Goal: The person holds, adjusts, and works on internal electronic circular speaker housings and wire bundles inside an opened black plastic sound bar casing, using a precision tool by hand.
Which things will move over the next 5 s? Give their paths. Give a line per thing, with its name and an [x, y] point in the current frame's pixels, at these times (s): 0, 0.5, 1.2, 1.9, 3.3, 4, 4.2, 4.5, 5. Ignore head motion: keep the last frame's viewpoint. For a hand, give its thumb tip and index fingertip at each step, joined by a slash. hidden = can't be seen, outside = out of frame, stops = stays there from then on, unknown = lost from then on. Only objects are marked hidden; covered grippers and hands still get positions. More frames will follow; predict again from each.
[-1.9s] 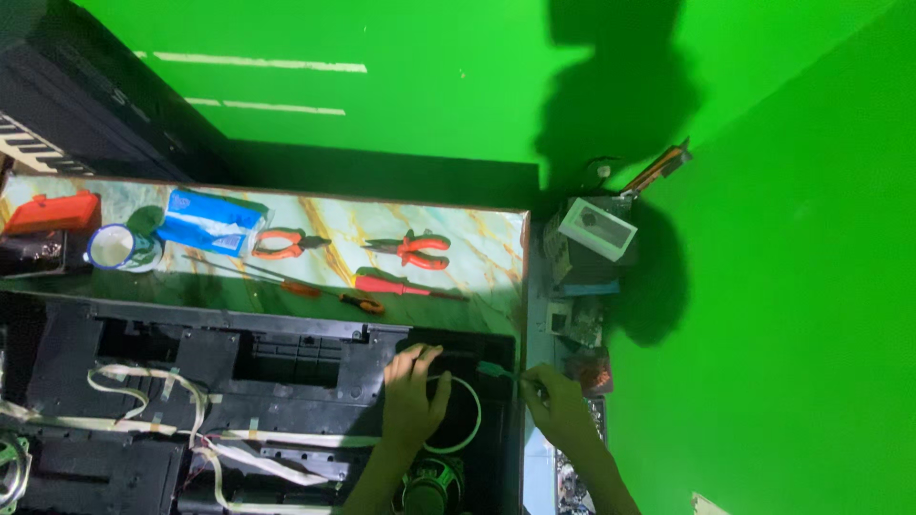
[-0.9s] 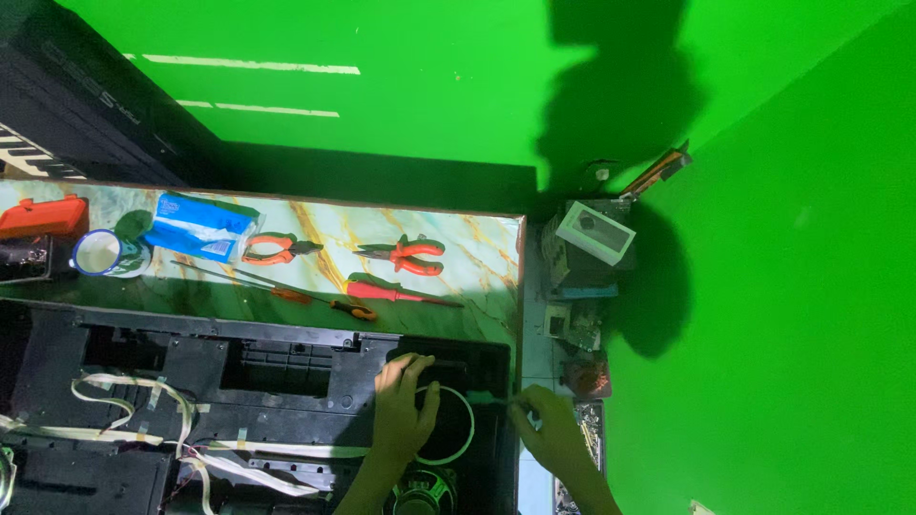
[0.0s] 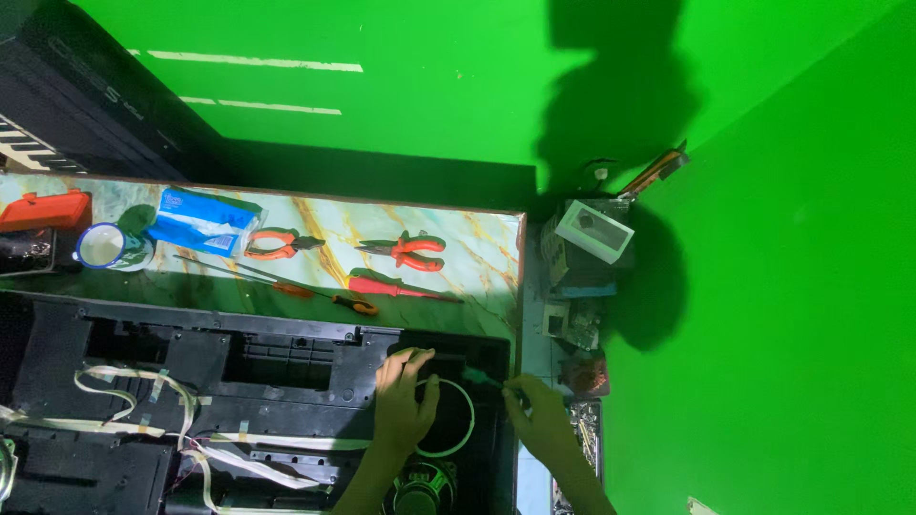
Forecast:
teal toothbrush: [488, 379] [487, 368] [467, 362] [453, 356] [440, 353] [442, 345] [436, 359] [444, 348] [447, 340]
left hand: [435, 380]/[430, 352] [433, 381]/[431, 354] [418, 373]/[421, 353] [419, 378]/[415, 361] [415, 376]/[415, 361] [416, 377]/[415, 362] [414, 378]/[417, 363] [420, 382]/[419, 365] [424, 381]/[420, 365]
right hand: [505, 394]/[505, 386] [506, 386]/[507, 377] [486, 371]/[490, 370] [476, 367]/[480, 360] [459, 341]/[465, 336] [446, 334]/[462, 324] [437, 345]/[451, 339] [444, 333]/[462, 327] [449, 325]/[465, 317]

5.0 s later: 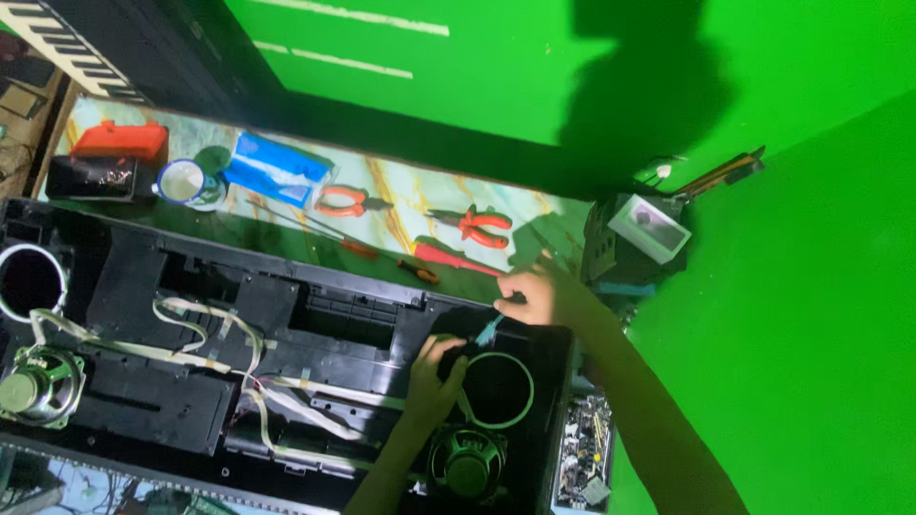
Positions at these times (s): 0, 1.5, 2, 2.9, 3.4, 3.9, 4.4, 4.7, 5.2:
teal toothbrush: [494, 323] [493, 326] [488, 333] [483, 341] [484, 341] [488, 329] [477, 338] [482, 330] [479, 341]
right hand: [498, 309]/[515, 304] [497, 302]/[507, 299] [494, 310]/[508, 311] [484, 317]/[500, 318] [490, 317]/[505, 319] [493, 309]/[508, 310] [475, 316]/[484, 312] [487, 308]/[497, 305] [484, 311]/[487, 313]

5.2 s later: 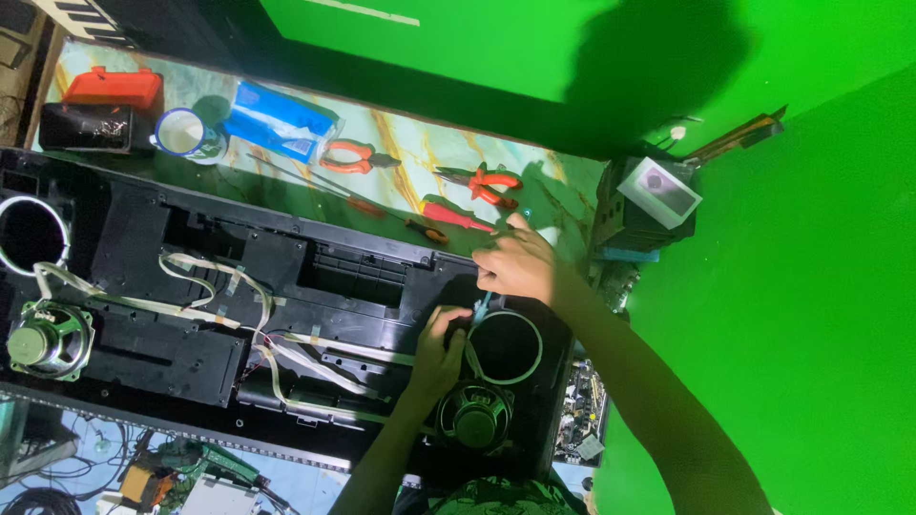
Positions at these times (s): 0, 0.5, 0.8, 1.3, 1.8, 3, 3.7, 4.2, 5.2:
teal toothbrush: [485, 300] [503, 283] [497, 294] [484, 301] [483, 303] [483, 333] [489, 333] stops
left hand: [460, 331]/[467, 314] [463, 327]/[468, 312] [470, 329]/[469, 310] [468, 327]/[467, 311] [469, 329]/[468, 306] [464, 333]/[463, 309] [461, 340]/[459, 325] [463, 347]/[460, 332] [460, 333]/[462, 318]
right hand: [490, 271]/[493, 273] [507, 251]/[508, 254] [505, 264]/[506, 260] [484, 273]/[490, 275] [493, 281]/[500, 277] [511, 352]/[509, 346] [511, 355]/[510, 350] [514, 369]/[508, 353] [509, 370]/[507, 345]

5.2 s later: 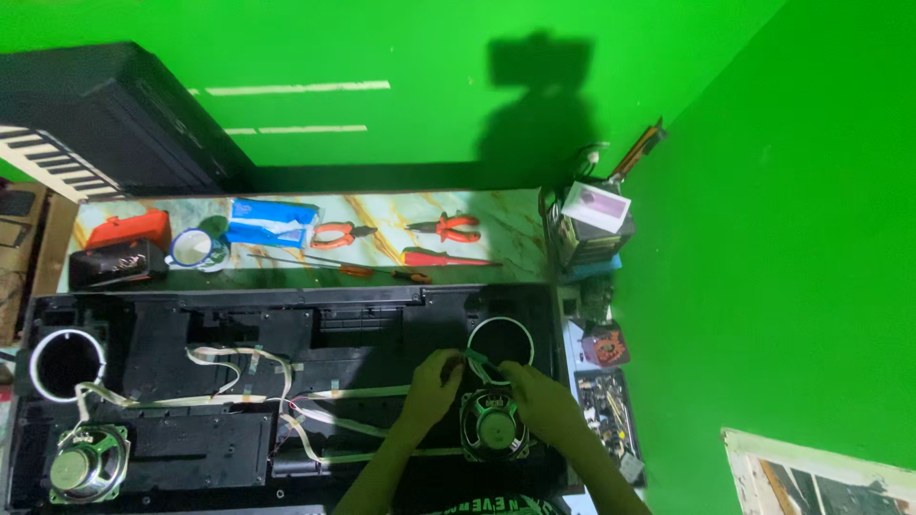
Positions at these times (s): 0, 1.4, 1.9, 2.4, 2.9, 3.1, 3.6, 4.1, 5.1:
teal toothbrush: [487, 363] [500, 351] [501, 355] [501, 344] [496, 353] [491, 373] [494, 343] [487, 332] [478, 345]
left hand: [462, 367]/[460, 354] [466, 370]/[467, 349] [467, 370]/[469, 349] [463, 367]/[469, 350] [464, 369]/[464, 350] [464, 370]/[466, 348] [468, 359]/[467, 339] [468, 335]/[469, 322] [462, 351]/[460, 329]
right hand: [512, 386]/[504, 364] [523, 380]/[516, 358] [523, 382]/[517, 361] [524, 371]/[518, 353] [521, 382]/[515, 361] [514, 397]/[508, 376] [517, 366]/[509, 347] [509, 338]/[503, 330] [516, 364]/[498, 344]

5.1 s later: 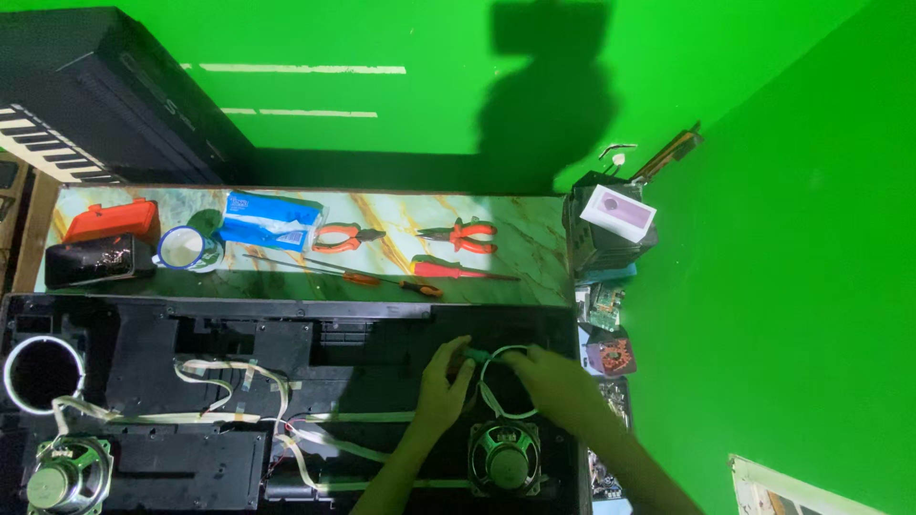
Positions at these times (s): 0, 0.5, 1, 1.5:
teal toothbrush: [488, 358] [486, 372] [496, 365] [496, 388]
left hand: [470, 363]/[469, 340] [462, 392]/[464, 354] [463, 393]/[468, 370] [463, 393]/[466, 376]
right hand: [529, 379]/[510, 357] [522, 398]/[513, 379] [526, 389]/[519, 372] [527, 414]/[520, 393]

